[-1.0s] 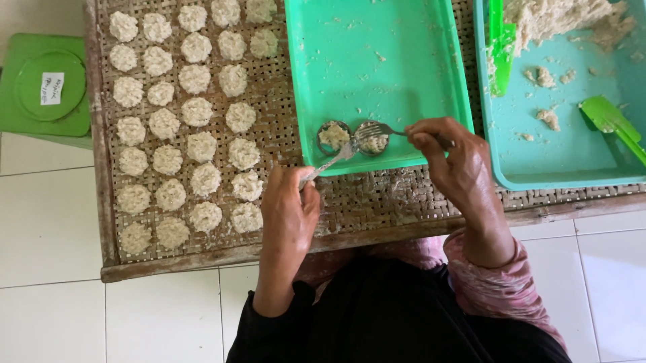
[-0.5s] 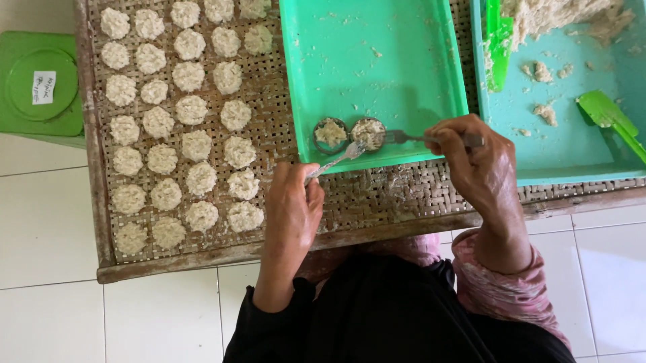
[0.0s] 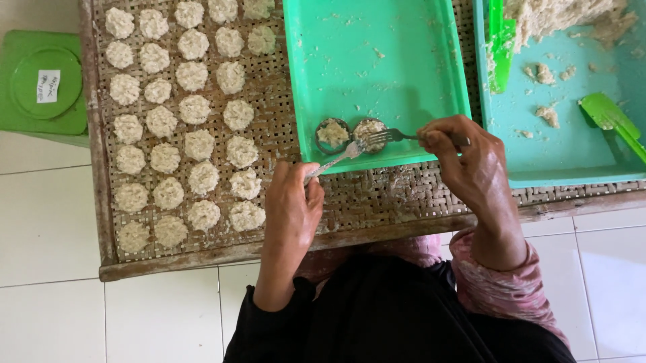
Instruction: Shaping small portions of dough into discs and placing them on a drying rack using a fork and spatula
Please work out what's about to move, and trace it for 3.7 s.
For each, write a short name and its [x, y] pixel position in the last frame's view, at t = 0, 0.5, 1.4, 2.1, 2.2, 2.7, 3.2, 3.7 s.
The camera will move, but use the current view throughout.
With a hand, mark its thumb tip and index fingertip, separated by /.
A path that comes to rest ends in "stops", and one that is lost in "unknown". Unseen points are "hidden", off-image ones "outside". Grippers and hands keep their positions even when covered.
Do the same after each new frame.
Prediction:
dark metal fork: [414, 137] [406, 123] [410, 131] [424, 141] [424, 144] [408, 146] [390, 106] [352, 89]
dough-coated silver spoon: [330, 163] [336, 153] [337, 149] [333, 167] [332, 170] [314, 163] [288, 152] [287, 148]
left hand: [309, 181]/[313, 166] [317, 170]/[319, 157] [321, 166]/[323, 151] [315, 185]/[318, 171] [314, 188]/[317, 175] [293, 186]/[294, 169] [275, 179]/[271, 163] [269, 175]/[268, 157]
right hand: [428, 128]/[423, 135] [421, 114]/[417, 121] [422, 130]/[419, 137] [439, 136]/[434, 145] [436, 138]/[433, 147] [423, 139]/[419, 145] [411, 100]/[408, 98] [354, 67]/[346, 63]

